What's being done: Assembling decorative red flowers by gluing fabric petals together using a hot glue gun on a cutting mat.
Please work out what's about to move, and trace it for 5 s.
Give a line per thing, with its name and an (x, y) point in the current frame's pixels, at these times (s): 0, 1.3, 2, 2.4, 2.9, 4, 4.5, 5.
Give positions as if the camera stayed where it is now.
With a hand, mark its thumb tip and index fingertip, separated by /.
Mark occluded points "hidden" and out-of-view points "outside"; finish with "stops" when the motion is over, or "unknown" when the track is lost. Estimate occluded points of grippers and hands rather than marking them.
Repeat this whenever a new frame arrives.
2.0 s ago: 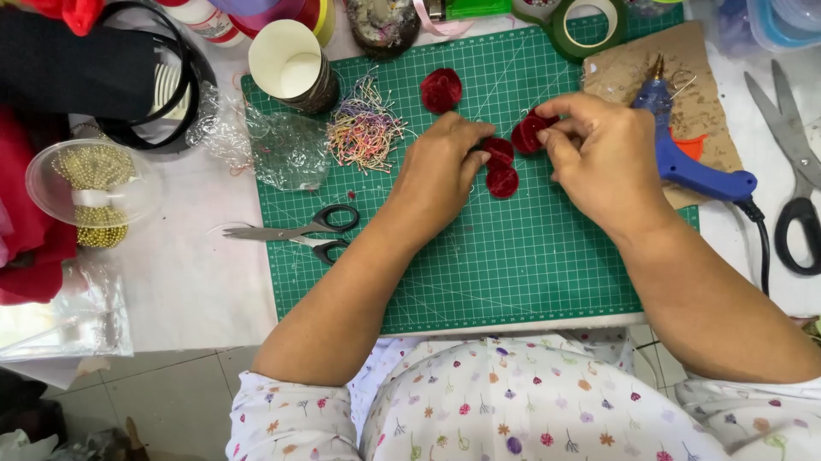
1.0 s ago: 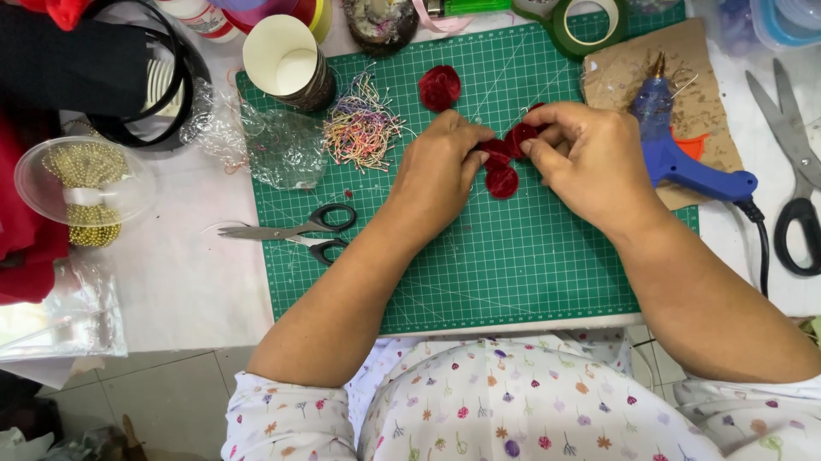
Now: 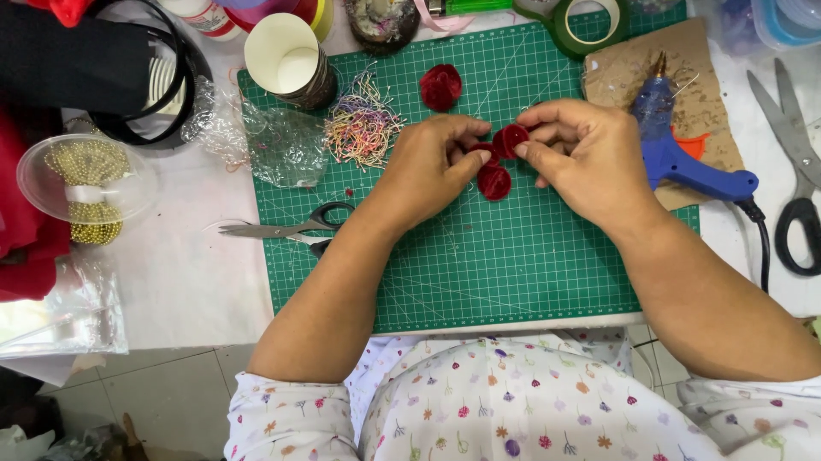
round red velvet petal: (509, 141) (511, 159) stops
left hand: (479, 156)/(488, 128) (486, 157)/(500, 116) (485, 158)/(499, 119) (485, 159)/(499, 120) (485, 158)/(499, 119) stops
right hand: (523, 150)/(515, 121) (524, 169)/(517, 154) (519, 169)/(515, 157) (519, 169)/(515, 157) (519, 169)/(514, 158) (518, 162)/(510, 155) stops

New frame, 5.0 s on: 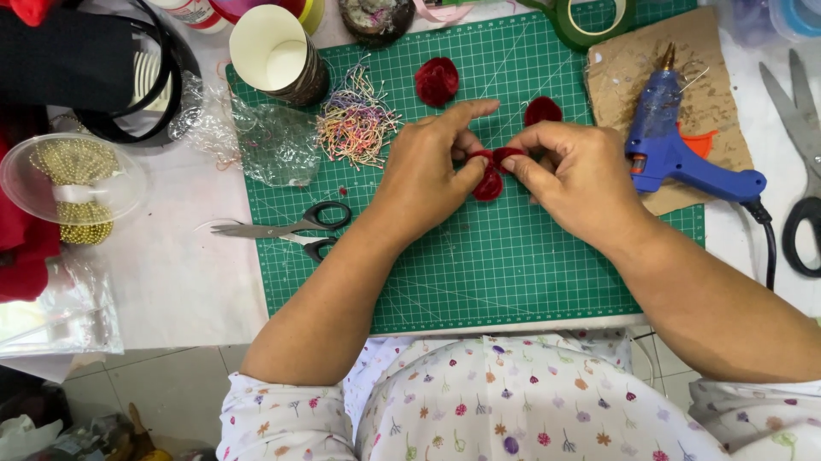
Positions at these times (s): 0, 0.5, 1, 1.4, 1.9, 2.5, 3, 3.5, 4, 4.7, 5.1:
cluster of joined red velvet petals: (490, 173) (491, 173) (490, 173) (490, 173) (491, 169) (491, 153) (461, 82) (495, 114) (496, 145) (502, 161) (502, 161)
round red velvet petal: (507, 155) (506, 155) (506, 154) (505, 155) (504, 149) (504, 135) (450, 55) (480, 89) (481, 125) hidden hidden
round red velvet petal: (543, 110) (543, 110) (543, 110) (543, 110) (543, 110) (543, 110) (543, 110) (540, 115) (542, 134) (514, 136) (522, 135)
left hand: (480, 163)/(496, 108) (481, 162)/(498, 108) (481, 163)/(500, 109) (482, 162)/(498, 108) (478, 158)/(489, 106) (474, 147)/(485, 95) (438, 91)/(419, 40) (478, 126)/(468, 84) (484, 149)/(466, 119) (503, 140)/(496, 82) (492, 131)/(492, 77)
right hand: (513, 160)/(508, 154) (512, 160)/(507, 154) (511, 159)/(505, 153) (508, 159)/(500, 151) (513, 148)/(506, 129) (527, 132)/(515, 119) (523, 220)/(478, 189) (529, 137)/(535, 114) (544, 140)/(541, 125) (526, 146)/(526, 140) (544, 133)/(543, 131)

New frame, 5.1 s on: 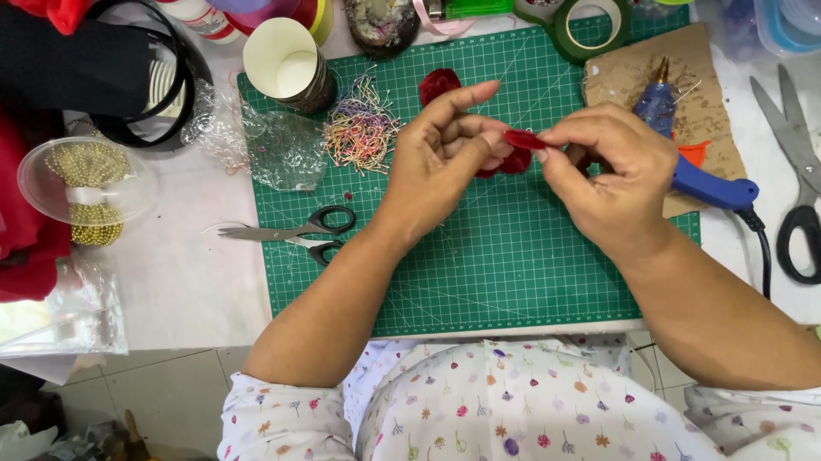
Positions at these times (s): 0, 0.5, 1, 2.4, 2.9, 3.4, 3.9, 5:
blue hot glue gun: (682, 169) (682, 169) (682, 169) (679, 132) (662, 144) (641, 174) stops
round red velvet petal: (523, 140) (511, 137) (511, 156) (509, 144) (491, 124) (496, 126) (499, 132) (497, 125)
left hand: (495, 137)/(494, 86) (505, 149)/(492, 83) (519, 162)/(510, 95) (502, 148)/(490, 81) (488, 126)/(468, 83) (489, 130)/(463, 111) (495, 136)/(468, 121) (490, 130)/(462, 112)
right hand: (544, 139)/(543, 137) (539, 140)/(543, 130) (534, 154)/(530, 157) (644, 166)/(631, 177) (639, 177)/(622, 170) (618, 195)/(610, 205) (615, 189)/(608, 196) (614, 194)/(610, 195)

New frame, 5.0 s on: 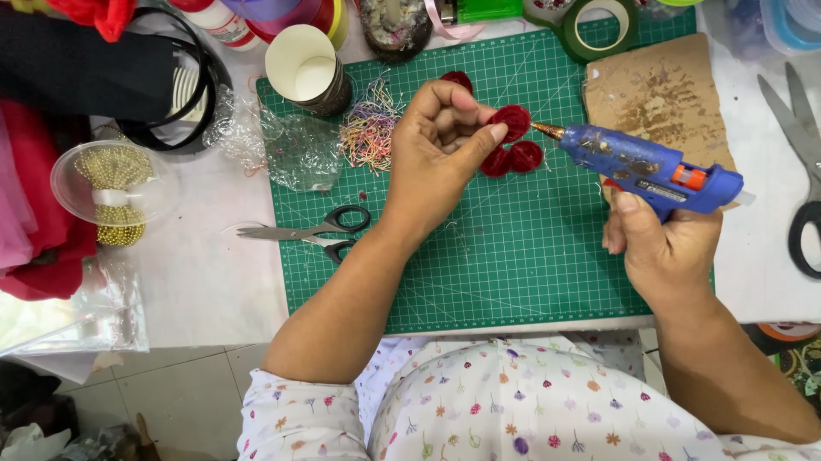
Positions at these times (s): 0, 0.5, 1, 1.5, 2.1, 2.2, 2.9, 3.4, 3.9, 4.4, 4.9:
blue hot glue gun: (645, 168) (640, 180) (684, 148) (667, 154) stops
cluster of joined red velvet petals: (513, 158) (513, 158) (513, 158) (513, 158) (513, 158) (513, 158) (513, 158) (468, 156) (470, 137) (447, 124) (462, 74)
round red velvet petal: (511, 123) (512, 124) (514, 121) (538, 169) (539, 211) (551, 171) (521, 173) (500, 164) (518, 149) (502, 159) (536, 118)
left hand: (501, 130)/(474, 113) (500, 131)/(478, 112) (509, 135)/(485, 97) (529, 171)/(533, 102) (536, 206)/(547, 95) (527, 170)/(521, 76) (466, 214)/(434, 167) (441, 198)/(443, 160) (455, 189)/(454, 167) (456, 162)/(457, 150) (452, 124)/(443, 67)
right hand: (623, 191)/(618, 192) (618, 197)/(620, 236) (696, 141)/(721, 122) (672, 135)/(654, 111) (546, 201)/(532, 194) (565, 168)/(555, 158) (526, 170)/(532, 166) (507, 156)/(503, 158) (526, 159)/(523, 145) (511, 162)/(509, 143) (539, 123)/(550, 102)

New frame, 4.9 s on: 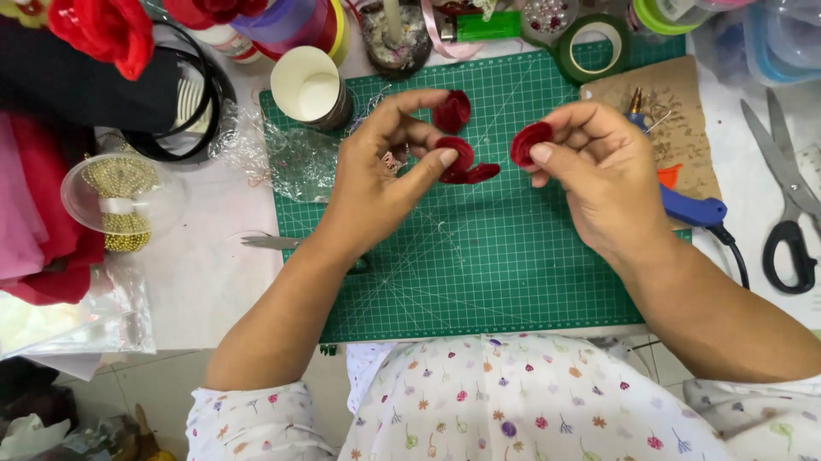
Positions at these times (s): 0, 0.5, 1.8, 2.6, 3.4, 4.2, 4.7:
cluster of joined red velvet petals: (462, 163) (614, 72) (565, 128) (568, 118) (568, 122) (585, 89) (588, 102)
round red velvet petal: (530, 143) (648, 49) (585, 82) (588, 82) (587, 82) (582, 77) (604, 79)
left hand: (451, 151)/(443, 99) (537, 22)/outside (536, 61)/outside (545, 62)/outside (550, 65)/outside (555, 58)/outside (565, 65)/outside
right hand: (533, 148)/(544, 129) (651, 45)/outside (594, 65)/(615, 40) (595, 64)/(622, 43) (587, 59)/(614, 46) (583, 57)/(607, 39) (566, 84)/(610, 44)

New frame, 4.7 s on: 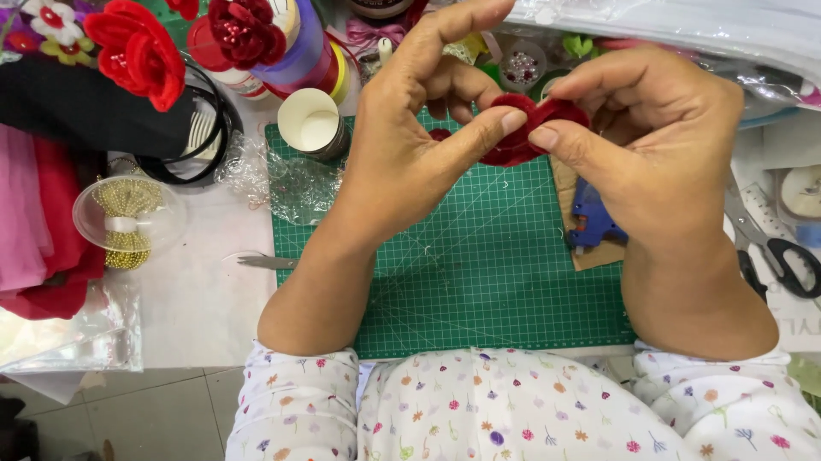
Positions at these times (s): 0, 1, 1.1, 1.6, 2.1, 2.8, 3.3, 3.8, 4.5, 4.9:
cluster of joined red velvet petals: (518, 133) (517, 113) (519, 112) (521, 89) (529, 87) (519, 120) (512, 152) (493, 93) (510, 91) (510, 94)
round red velvet petal: (557, 120) (554, 94) (557, 93) (551, 67) (546, 74) (554, 90) (517, 115) (478, 46) (492, 55) (495, 63)
left hand: (522, 109)/(502, 11) (497, 84)/(471, 2) (501, 87)/outside (486, 77)/outside (490, 86)/(491, 42) (453, 46)/(488, 10) (513, 120)/(518, 104) (473, 57)/(473, 49) (488, 65)/(488, 60) (492, 71)/(492, 67)
right hand: (527, 123)/(560, 93) (551, 127)/(575, 70) (546, 124)/(576, 71) (536, 129)/(562, 71) (548, 107)/(576, 89) (574, 90)/(562, 82) (572, 103)/(525, 101) (540, 81)/(531, 64) (542, 77)/(557, 58) (540, 76)/(550, 59)

